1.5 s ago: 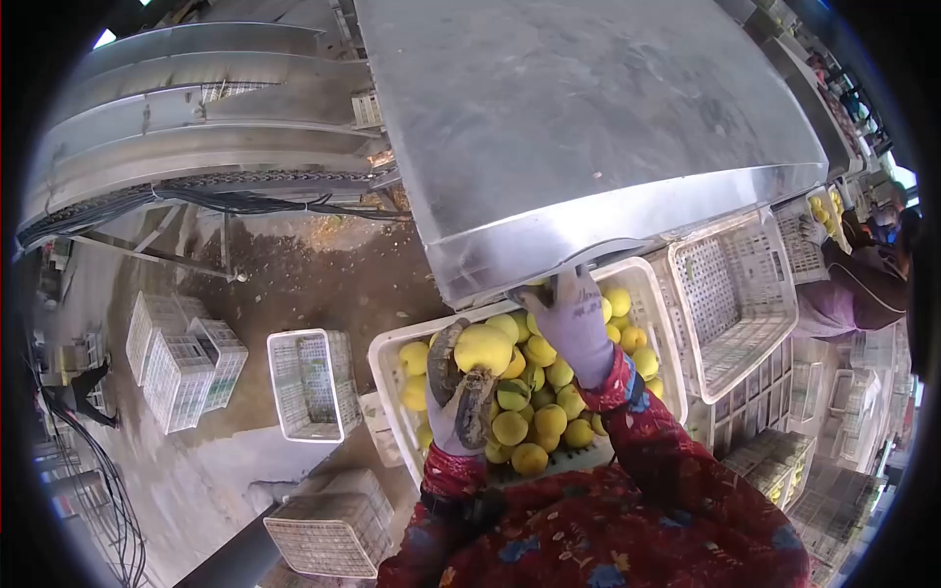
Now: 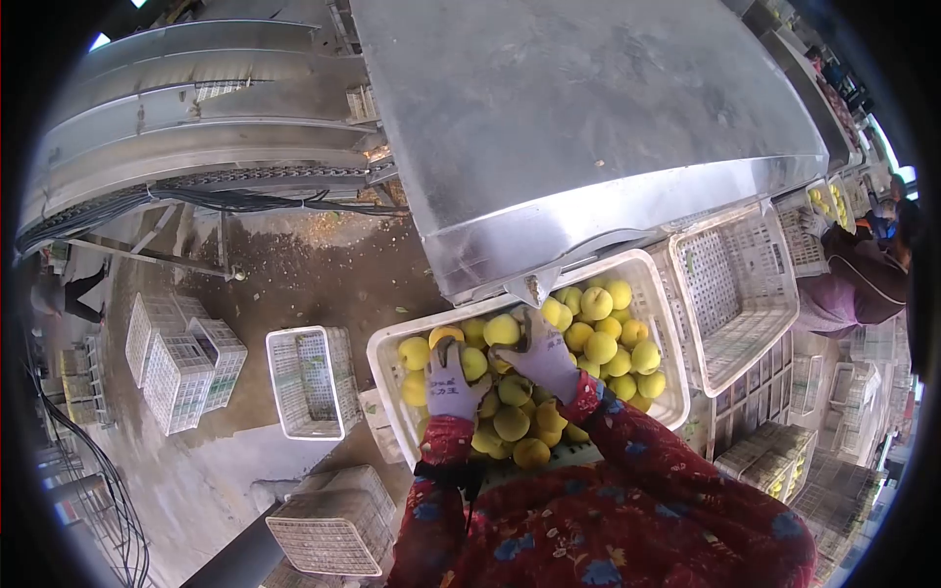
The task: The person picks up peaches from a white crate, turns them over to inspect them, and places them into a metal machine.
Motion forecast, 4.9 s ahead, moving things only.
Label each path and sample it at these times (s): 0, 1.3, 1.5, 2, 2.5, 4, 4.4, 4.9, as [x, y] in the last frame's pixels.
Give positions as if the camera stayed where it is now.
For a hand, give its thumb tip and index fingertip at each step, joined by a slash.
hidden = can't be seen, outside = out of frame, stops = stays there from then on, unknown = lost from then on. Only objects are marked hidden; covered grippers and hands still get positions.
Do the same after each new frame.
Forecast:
yellow-green peach: [470, 363] [524, 306] hidden hidden hidden hidden hidden hidden
pale green peach: hidden hidden [509, 385] [484, 382] [479, 360] [491, 367] [484, 353] [535, 300]
yellow-green peach: hidden hidden [541, 339] [539, 331] [552, 321] hidden hidden hidden
yellow peach: hidden hidden hidden hidden hidden [534, 357] [546, 281] hidden
left hand: [485, 374]/[461, 339] [513, 355]/[486, 312] [510, 400]/[513, 364] [496, 398]/[473, 361] [494, 384]/[464, 332] [500, 390]/[470, 347] [490, 375]/[466, 328] [498, 372]/[478, 328]
right hand: [498, 348]/[515, 317] [532, 336]/[547, 287] [538, 282]/[545, 251] [536, 355]/[544, 309] [542, 357]/[573, 302] [533, 395]/[550, 341] [534, 306]/[569, 264] [529, 331]/[555, 279]

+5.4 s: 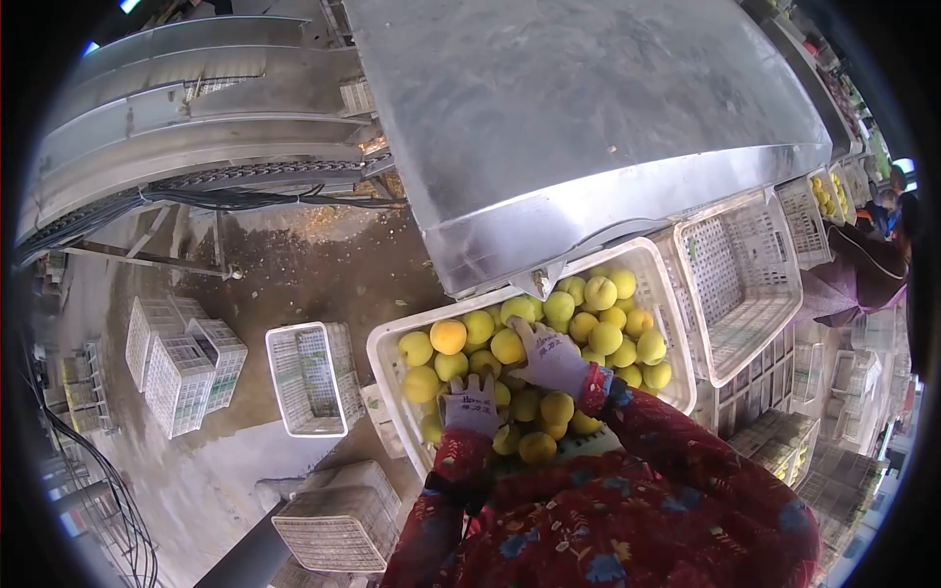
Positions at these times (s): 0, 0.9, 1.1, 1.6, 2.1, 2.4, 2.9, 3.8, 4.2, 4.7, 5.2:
yellow-green peach: hidden [500, 408] [506, 401] [485, 350] [531, 325] hidden hidden hidden hidden hidden hidden
yellow-green peach: hidden hidden hidden hidden hidden hidden hidden [463, 382] [507, 370] hidden hidden
golden peach: hidden hidden hidden hidden hidden hidden hidden [469, 445] [494, 447] [487, 384] [527, 340]
left hand: [504, 415]/[483, 378] [496, 387]/[472, 332] [501, 380]/[485, 325] [452, 351]/[467, 315] [515, 356]/[519, 331] [441, 373]/[406, 346] [469, 378]/[430, 349] [458, 405]/[454, 360] [492, 396]/[476, 344] [427, 347]/[458, 328] [480, 346]/[470, 316]
right hand: [515, 369]/[517, 330] [537, 275]/[557, 228] [531, 372]/[543, 298] [544, 284]/[573, 235] [522, 355]/[554, 303] [532, 267]/[551, 232] [521, 352]/[527, 309] [517, 388]/[513, 337] [517, 413]/[533, 344] [529, 275]/[566, 226] [517, 382]/[551, 321]

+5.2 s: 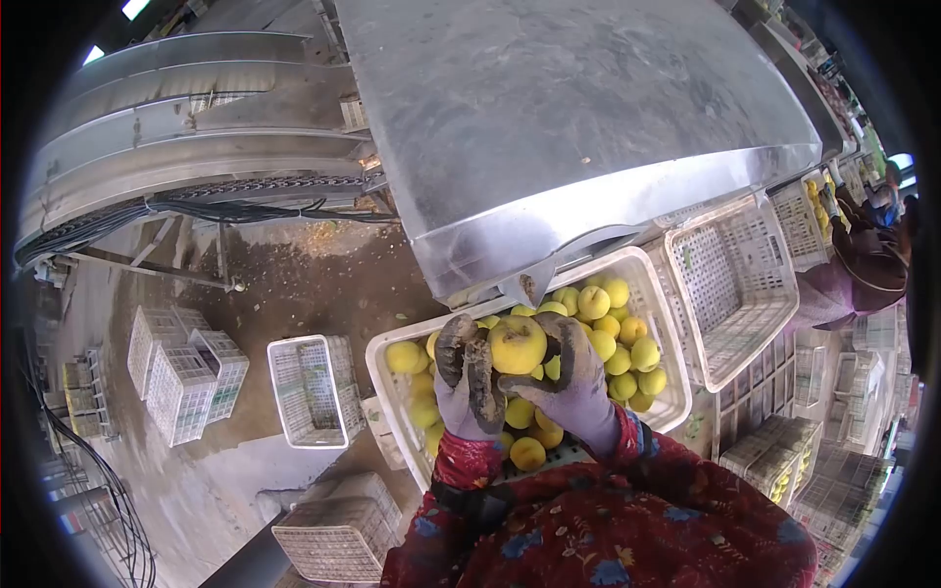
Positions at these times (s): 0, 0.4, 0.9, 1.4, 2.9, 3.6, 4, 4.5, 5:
orange peach: [442, 344] [442, 344] [433, 363] [467, 381] hidden hidden hidden hidden hidden
yellow-green peach: hidden [489, 350] [480, 342] [529, 275] hidden hidden hidden hidden hidden
pale yellow peach: hidden hidden hidden hidden hidden [476, 400] [475, 388] [488, 362] hidden
left hand: [471, 351]/[462, 323] [440, 364]/[415, 349] [437, 369]/[422, 356] [466, 405]/[438, 358] [483, 374]/[432, 327] [484, 412]/[473, 387] [475, 406]/[461, 369] [481, 391]/[455, 344] [508, 399]/[497, 358]
right hand: [507, 385]/[539, 325] [526, 279]/[570, 240] [473, 366]/[480, 322] [525, 297]/[550, 254] [517, 317]/[550, 271] [521, 393]/[515, 352] [533, 415]/[544, 350] [528, 334]/[549, 274] [518, 280]/[532, 256]

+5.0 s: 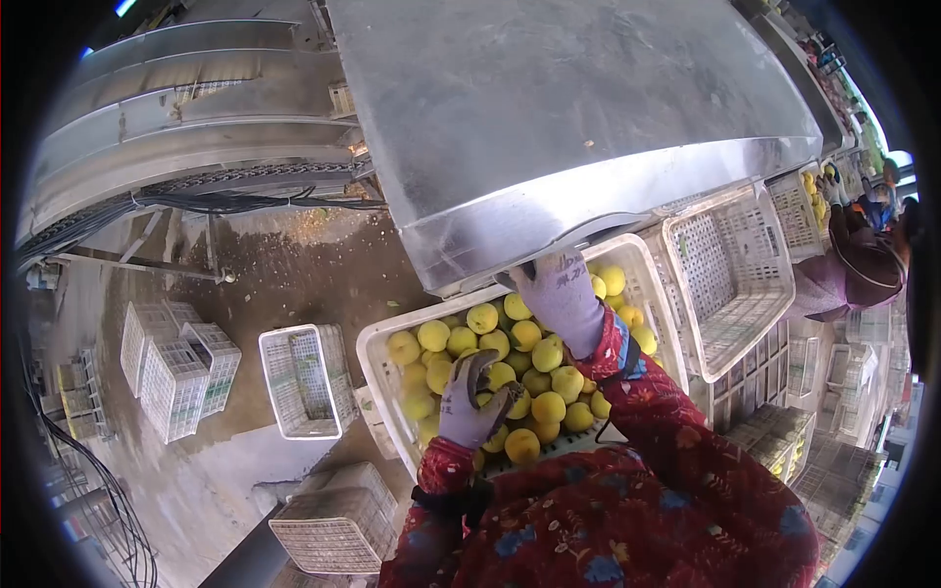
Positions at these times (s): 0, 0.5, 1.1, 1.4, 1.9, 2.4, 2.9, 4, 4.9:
yellow-green peach: [498, 378] [500, 392] [478, 369] [474, 349] [522, 296] hidden hidden hidden hidden
golden peach: hidden hidden hidden hidden hidden [518, 399] [496, 380] hidden hidden
yellow-green peach: hidden hidden hidden hidden hidden [567, 379] [544, 371] hidden hidden
left hand: [503, 391]/[492, 349] [508, 409]/[501, 377] [478, 402]/[450, 349] [472, 382]/[447, 328] [494, 354]/[467, 307] [528, 423]/[528, 391] [496, 403]/[478, 365] [548, 439]/[548, 403] [483, 388]/[460, 348]
right hand: [513, 269]/[528, 243] [541, 382]/[532, 340] [529, 381]/[545, 318] [521, 290]/[541, 245] [519, 332]/[550, 277] [573, 393]/[568, 355] [547, 404]/[558, 343] [539, 271]/[557, 231] [535, 405]/[541, 336]

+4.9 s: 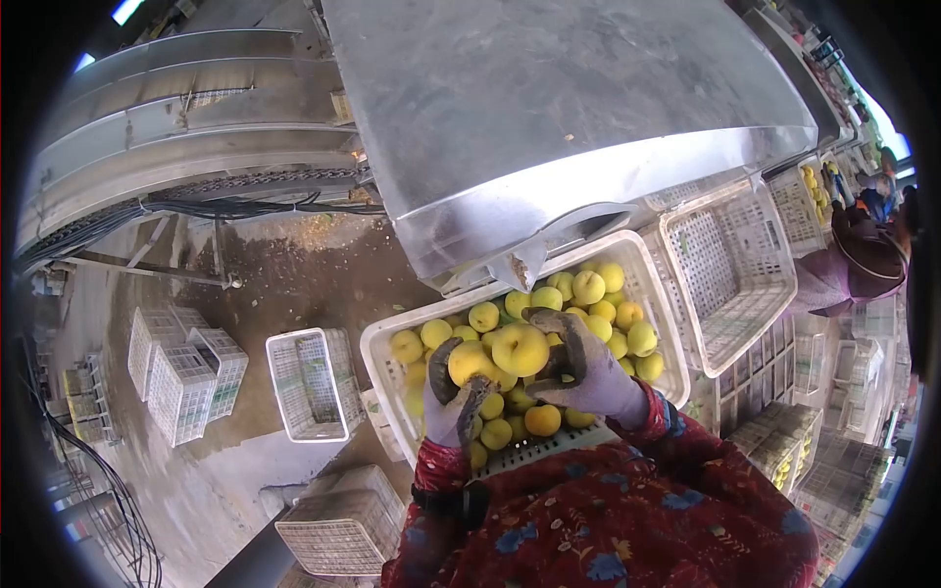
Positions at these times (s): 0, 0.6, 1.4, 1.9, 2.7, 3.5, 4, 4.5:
golden peach: [472, 365] [460, 343] hidden hidden hidden hidden hidden hidden
yellow peach: hidden hidden hidden [490, 353] [501, 334] hidden hidden hidden
left hand: [481, 381]/[459, 343] [471, 369]/[438, 318] [483, 385]/[464, 347] [508, 376]/[470, 332] [498, 355]/[472, 320] [493, 353]/[466, 313] [505, 381]/[494, 350] [498, 381]/[478, 352]
right hand: [531, 395]/[536, 328] [508, 303]/[537, 244] [553, 309]/[560, 282] [539, 373]/[543, 311] [505, 372]/[514, 304] [509, 369]/[508, 313] [527, 265]/[544, 232] [525, 393]/[533, 351]

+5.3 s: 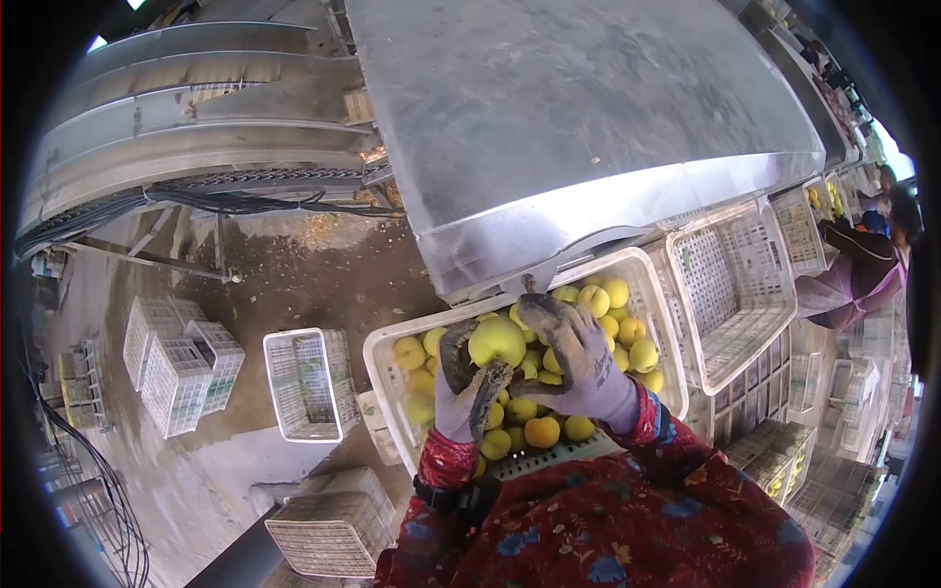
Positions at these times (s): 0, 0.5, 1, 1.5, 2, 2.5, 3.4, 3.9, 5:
yellow-green peach: hidden [492, 341] [508, 357] hidden hidden hidden hidden hidden hidden
yellow peach: hidden hidden hidden [474, 365] [525, 332] hidden hidden hidden hidden
yellow peach: hidden hidden hidden [471, 415] [498, 408] [498, 349] hidden hidden hidden
yellow-green peach: hidden hidden hidden hidden hidden hidden hidden [496, 428] [483, 362]
left hand: [492, 368]/[473, 325] [453, 402]/[430, 372] [471, 402]/[466, 376] [478, 392]/[456, 339] [485, 362]/[505, 354] [509, 370]/[474, 316] [495, 457]/[483, 421] [498, 451]/[485, 413] [498, 397]/[451, 342]
right hand: [525, 368]/[534, 309] [531, 302]/[558, 265] [505, 381]/[518, 336] [526, 274]/[555, 230] [519, 372]/[553, 312] [534, 369]/[539, 311] [488, 342]/[507, 319] [511, 353]/[511, 327] [526, 274]/[561, 222]

